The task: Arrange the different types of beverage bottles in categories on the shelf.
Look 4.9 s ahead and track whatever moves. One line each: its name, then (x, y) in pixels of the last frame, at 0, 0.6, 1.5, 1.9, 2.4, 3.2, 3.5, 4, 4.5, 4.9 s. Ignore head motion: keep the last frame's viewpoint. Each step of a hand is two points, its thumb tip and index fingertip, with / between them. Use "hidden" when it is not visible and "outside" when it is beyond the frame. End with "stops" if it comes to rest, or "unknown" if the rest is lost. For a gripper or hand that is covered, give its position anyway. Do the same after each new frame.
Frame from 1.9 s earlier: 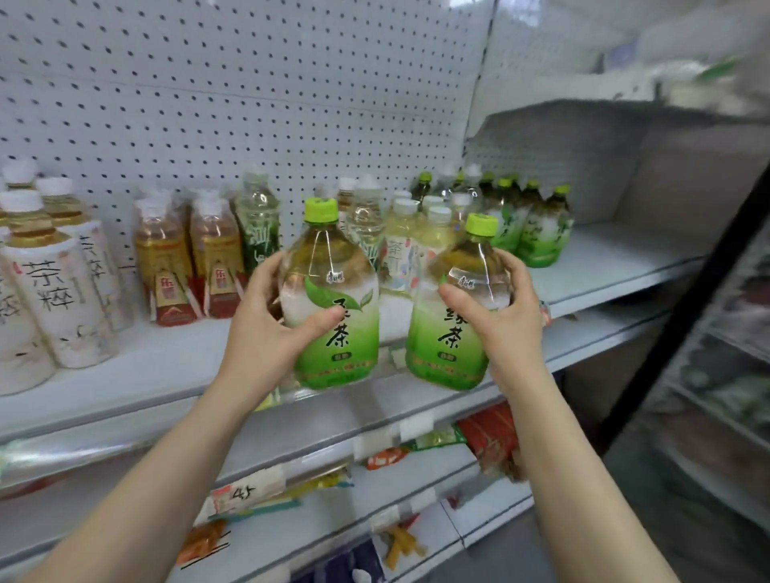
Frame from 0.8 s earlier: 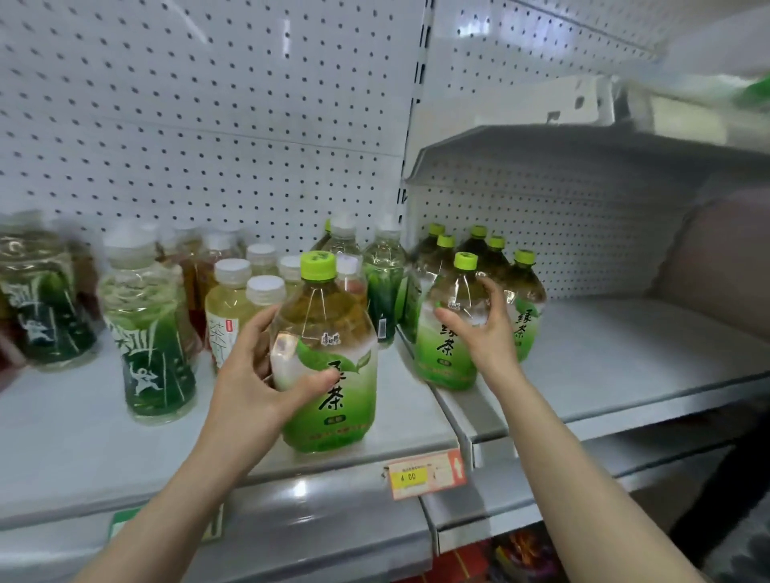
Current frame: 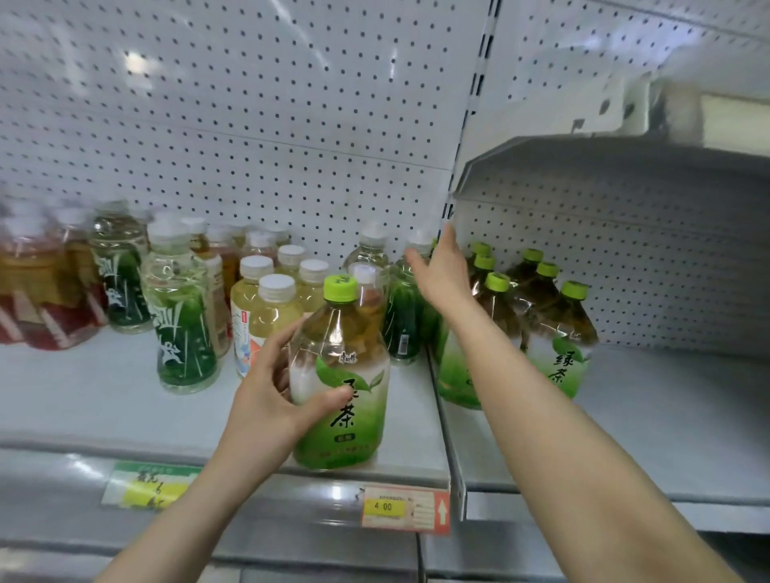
large green tea bottle: (340, 379) (375, 384) (420, 357) (416, 348) (409, 315) (414, 310) stops
green sports drink bottle: (408, 301) (483, 371) (583, 362) (583, 362) (583, 362) (583, 362) (583, 362) (583, 362) (574, 368) (419, 398)
green sports drink bottle: (368, 258) (368, 258) (368, 258) (368, 258) (368, 258) (397, 311) (437, 348) (448, 376) (392, 421) (232, 460)
red and gold energy drink bottle: (368, 298) (368, 298) (366, 342) (359, 339) (348, 357) (348, 360) (358, 356) stops
left hand: (350, 404)/(316, 321) (391, 398)/(350, 329) (377, 303)/(359, 252) (379, 309)/(368, 265) (365, 325)/(351, 274) (363, 351)/(350, 283) (375, 343)/(363, 282) (479, 383)/(451, 335) (409, 421)/(396, 392) (233, 468)/(241, 427)
right hand: (406, 247)/(443, 222) (488, 304)/(502, 302) (430, 316)/(466, 246) (389, 318)/(438, 266) (386, 279)/(437, 248) (392, 251)/(410, 245) (434, 287)/(447, 275) (486, 280)/(495, 255) (550, 354)/(613, 328) (404, 363)/(470, 312)

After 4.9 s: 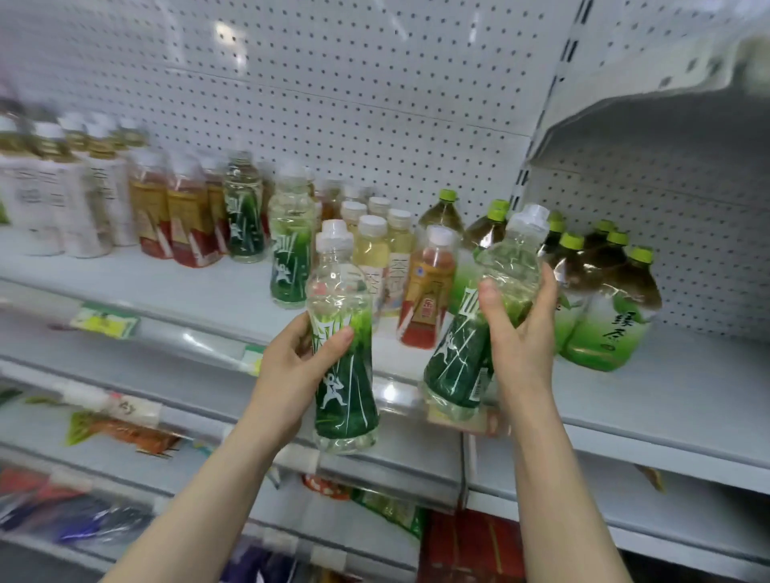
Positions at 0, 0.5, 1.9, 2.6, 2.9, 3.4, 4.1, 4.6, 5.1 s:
green sports drink bottle: (487, 315) (144, 319) outside (32, 138) stops
green sports drink bottle: (342, 339) outside outside outside outside outside (7, 23) outside outside
left hand: (349, 337)/(348, 318) outside outside outside outside outside outside outside outside
right hand: (480, 281)/(539, 251) (111, 273)/(190, 236) outside outside/(40, 130) outside outside outside outside outside

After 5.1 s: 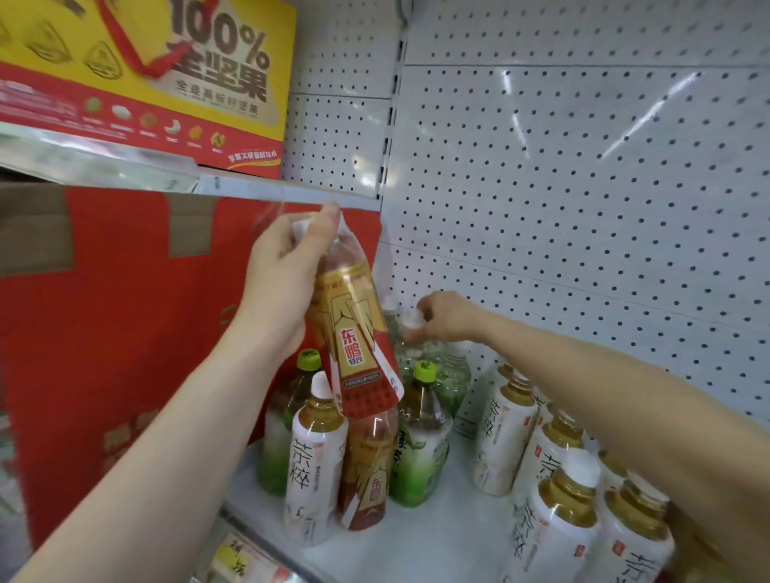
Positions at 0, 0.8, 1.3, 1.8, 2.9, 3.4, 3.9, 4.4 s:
red and gold energy drink bottle: (351, 319) (328, 449) (372, 537) outside outside outside stops
red and gold energy drink bottle: (367, 466) (388, 417) (492, 483) outside outside outside stops
left hand: (336, 201)/(337, 226) (329, 333)/(344, 343) (391, 403)/(417, 413) outside/(681, 576) outside outside outside outside
right hand: (400, 341)/(425, 332) (363, 416)/(372, 389) (531, 430)/(535, 397) outside outside outside outside outside

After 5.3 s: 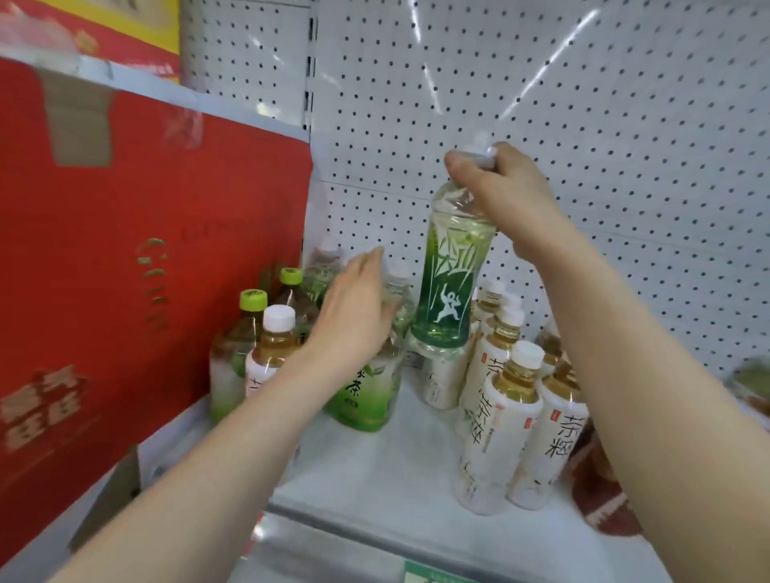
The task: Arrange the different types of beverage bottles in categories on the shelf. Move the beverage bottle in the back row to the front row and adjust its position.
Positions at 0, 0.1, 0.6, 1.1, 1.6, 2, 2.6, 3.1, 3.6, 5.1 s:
green sports drink bottle: (455, 252) (453, 253) (411, 305) (365, 308) (364, 337) stops
large green tea bottle: (367, 382) (371, 379) (369, 416) (355, 415) (354, 420) (398, 453) (765, 550) outside outside outside
white-label tea bottle: (272, 367) (272, 367) (272, 367) (272, 367) (281, 388) (308, 397) (445, 374) (487, 371) (490, 371) hidden
white-label tea bottle: (499, 430) (499, 430) (499, 430) (499, 430) (499, 430) (499, 430) (499, 430) (499, 430) (507, 428) (471, 422)
left hand: (398, 297)/(379, 245) (403, 308)/(368, 278) (391, 341)/(370, 328) (318, 353)/(317, 312) (311, 393)/(281, 340) (343, 400)/(312, 329) (482, 360)/(451, 320) (532, 358)/(504, 324) (529, 382)/(524, 350) (502, 379)/(495, 359)
right hand: (448, 151)/(463, 167) (445, 163)/(463, 172) (396, 239)/(432, 213) (344, 299)/(374, 273) (332, 411)/(370, 356) (370, 456)/(420, 376) (759, 537)/outside outside outside (544, 343)/(543, 328)

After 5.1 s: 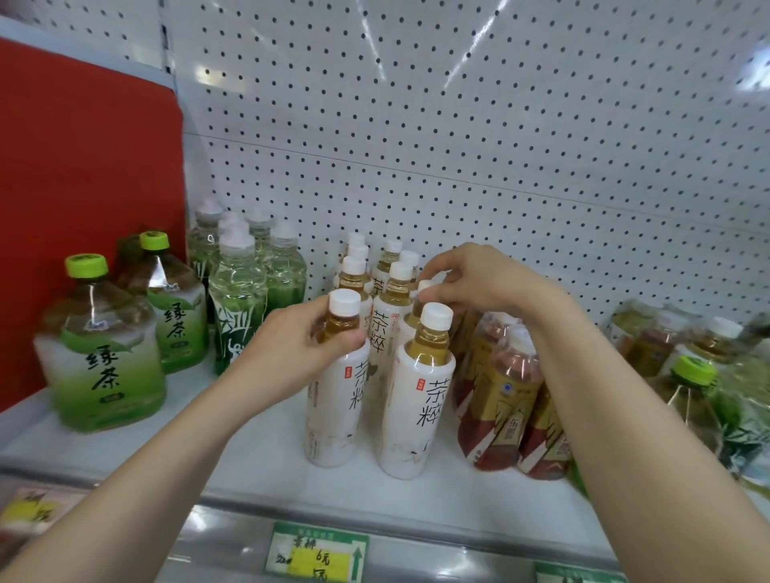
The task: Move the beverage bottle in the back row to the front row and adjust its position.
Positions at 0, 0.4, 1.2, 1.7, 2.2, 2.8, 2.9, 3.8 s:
white-label tea bottle: (338, 380) (337, 372) (339, 356) (338, 293) stops
white-label tea bottle: (417, 394) (417, 394) (376, 407) (342, 403) (326, 393) (326, 390) (326, 390) (309, 389)
white-label tea bottle: (389, 325) (389, 325) (391, 351) (393, 366) (384, 369) (383, 362) (383, 362) (369, 372)
left hand: (365, 333)/(363, 315) (363, 327)/(362, 301) (355, 322)/(355, 278) (374, 407)/(368, 341) (347, 388)/(346, 329) (315, 311)/(335, 294) (316, 311)/(334, 296) (328, 340)/(338, 311)
right hand: (418, 296)/(419, 282) (410, 271)/(411, 269) (379, 335)/(378, 315) (393, 302)/(406, 280) (384, 292)/(403, 291) (378, 252)/(386, 250) (378, 247)/(384, 249) (378, 285)/(391, 291)

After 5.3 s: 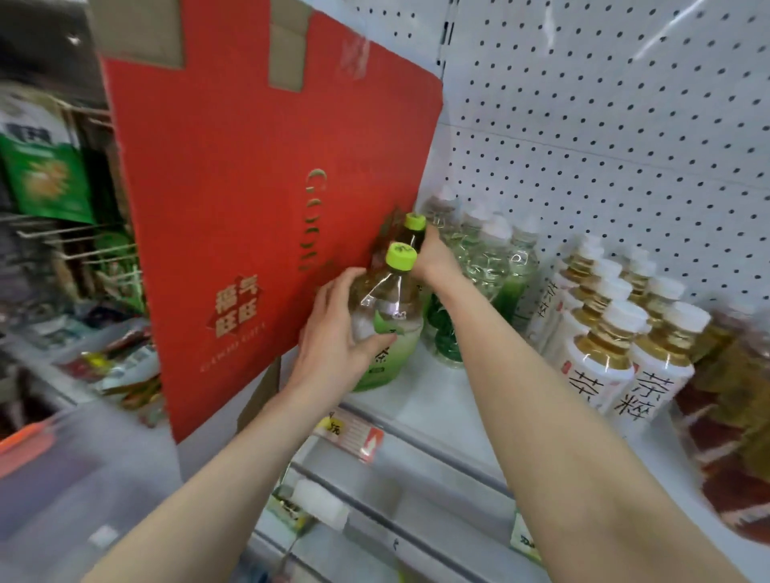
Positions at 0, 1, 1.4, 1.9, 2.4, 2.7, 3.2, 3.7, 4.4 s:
large green tea bottle: (383, 320) (402, 418) outside hidden hidden outside outside outside hidden
large green tea bottle: (407, 246) (515, 434) outside hidden hidden hidden outside outside outside
left hand: (394, 337)/(365, 270) (403, 408)/(364, 333) outside unknown
right hand: (388, 248)/(414, 232) (507, 395)/(570, 329) outside unknown

